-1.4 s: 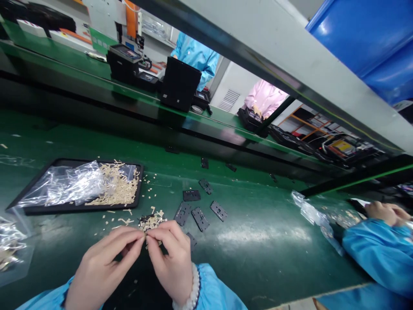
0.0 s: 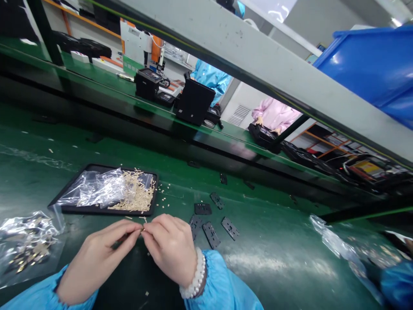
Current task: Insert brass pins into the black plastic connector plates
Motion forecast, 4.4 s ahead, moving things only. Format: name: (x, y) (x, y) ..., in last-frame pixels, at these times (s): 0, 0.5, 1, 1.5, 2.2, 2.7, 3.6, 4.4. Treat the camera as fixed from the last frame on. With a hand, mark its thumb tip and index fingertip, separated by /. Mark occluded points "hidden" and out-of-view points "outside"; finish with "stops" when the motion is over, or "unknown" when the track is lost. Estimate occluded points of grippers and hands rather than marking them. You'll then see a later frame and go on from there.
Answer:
black plastic connector plate: (193, 164) (193, 164) (193, 164) (211, 165) (242, 231) (187, 250) (194, 246) (201, 246)
small brass pin: (143, 228) (144, 222) (154, 222) (211, 230) (225, 240) (171, 264) (162, 267) (163, 270)
left hand: (140, 233)/(142, 233) (141, 225)/(141, 227) (153, 226)/(152, 227) (202, 171)/(202, 166) (193, 233)/(206, 224) (172, 239)/(154, 237) (175, 236)/(155, 240) (181, 237)/(161, 240)
right hand: (144, 229)/(142, 232) (157, 208)/(154, 216) (153, 223)/(157, 226) (212, 230)/(213, 238) (232, 242)/(223, 244) (168, 264)/(173, 277) (168, 268)/(171, 280) (169, 273)/(171, 284)

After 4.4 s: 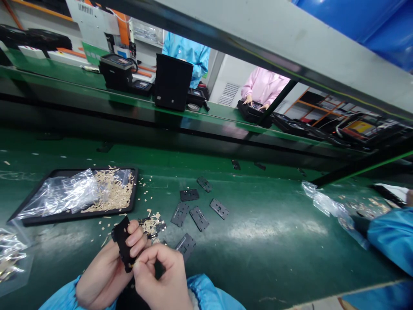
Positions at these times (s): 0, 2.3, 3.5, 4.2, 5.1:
black plastic connector plate: (124, 243) (113, 244) (128, 238) (123, 246) (130, 242)
small brass pin: (132, 265) (130, 267) (146, 248) (148, 244) (147, 251)
left hand: (143, 230)/(128, 236) (116, 234)/(109, 236) (134, 231)/(130, 240) (128, 244)/(111, 252) (129, 237)/(127, 237)
right hand: (139, 267)/(141, 278) (132, 290)/(125, 275) (140, 252)/(143, 258) (158, 247)/(149, 254) (146, 246)/(150, 255)

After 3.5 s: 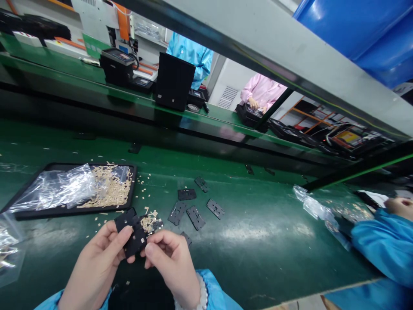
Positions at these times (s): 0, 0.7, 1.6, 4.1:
black plastic connector plate: (131, 232) (124, 241) (131, 237) hidden
small brass pin: (146, 244) (148, 240) (146, 246) (135, 261)
left hand: (134, 227)/(129, 235) (127, 240)/(109, 248) (129, 232)/(126, 233) unknown
right hand: (140, 247)/(142, 253) (158, 243)/(149, 250) (146, 242)/(149, 251) (144, 252)/(138, 266)

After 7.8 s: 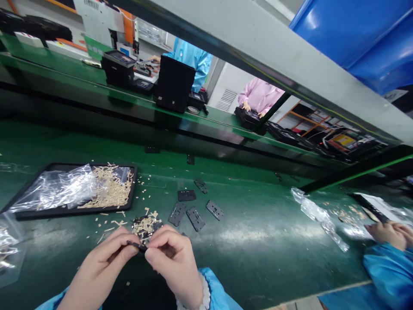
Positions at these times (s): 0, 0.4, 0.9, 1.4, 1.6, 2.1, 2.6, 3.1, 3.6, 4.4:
black plastic connector plate: (138, 246) (137, 248) (143, 252) (141, 256) (144, 252) (179, 213) (206, 159) (193, 157) stops
black plastic connector plate: (152, 150) (152, 150) (152, 150) (152, 150) (152, 150) (152, 150) (174, 152) (149, 186) (142, 216) (127, 284)
left hand: (139, 242)/(140, 250) (137, 240)/(138, 256) (134, 242)/(133, 258) (131, 247)/(134, 261) (131, 246)/(136, 255) (154, 229)/(164, 224) (175, 159)/(174, 154) (147, 182)/(146, 173) unknown
right hand: (140, 252)/(144, 258) (140, 262)/(150, 261) (138, 279)/(150, 263) (139, 285)/(150, 266) (137, 271)/(151, 263) (176, 222)/(171, 230) (193, 165)/(192, 166) (186, 170)/(186, 170) (164, 226)/(162, 227) (161, 242)/(163, 244)

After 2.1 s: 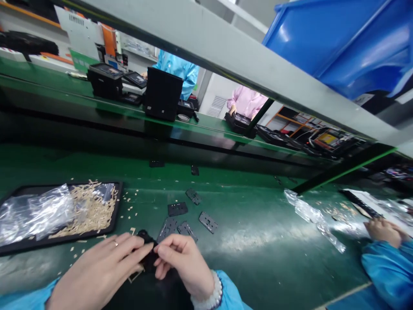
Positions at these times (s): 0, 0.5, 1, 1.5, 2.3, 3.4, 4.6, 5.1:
black plastic connector plate: (148, 250) (192, 171) (176, 172) stops
black plastic connector plate: (157, 164) (165, 162) (136, 202) (127, 239) outside stops
small brass pin: hidden hidden hidden hidden hidden (120, 261) (90, 275) (87, 276)
left hand: (136, 256)/(149, 246) (165, 170)/(164, 164) (133, 198)/(133, 187) unknown
right hand: (159, 247)/(157, 254) (183, 175)/(183, 175) (176, 181)/(177, 181) (152, 247)/(150, 247) (148, 266)/(151, 268) (126, 271)/(114, 262) (97, 272)/(92, 281) (89, 278)/(84, 292)

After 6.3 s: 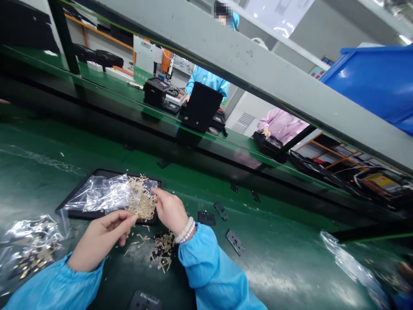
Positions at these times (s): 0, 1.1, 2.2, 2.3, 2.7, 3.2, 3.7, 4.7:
black plastic connector plate: (145, 302) (145, 302) (145, 302) (145, 302) (145, 302) (145, 302) (145, 297) (141, 261)
small brass pin: (137, 216) (139, 228) (137, 225) (138, 227) (136, 225) (157, 251) (177, 296) (153, 290)
left hand: (137, 215)/(135, 221) (137, 231)/(137, 235) (133, 233)/(137, 231) (132, 238)/(140, 237) (135, 228)/(135, 230) (152, 255)/(151, 257) (150, 298)/(156, 280) (159, 252)/(143, 253)
right hand: (158, 200)/(149, 196) (154, 208)/(152, 216) (142, 227)/(136, 232) (142, 228)/(136, 234) (157, 202)/(153, 201) (158, 250)/(162, 252) (175, 292)/(182, 303) (155, 286)/(158, 304)

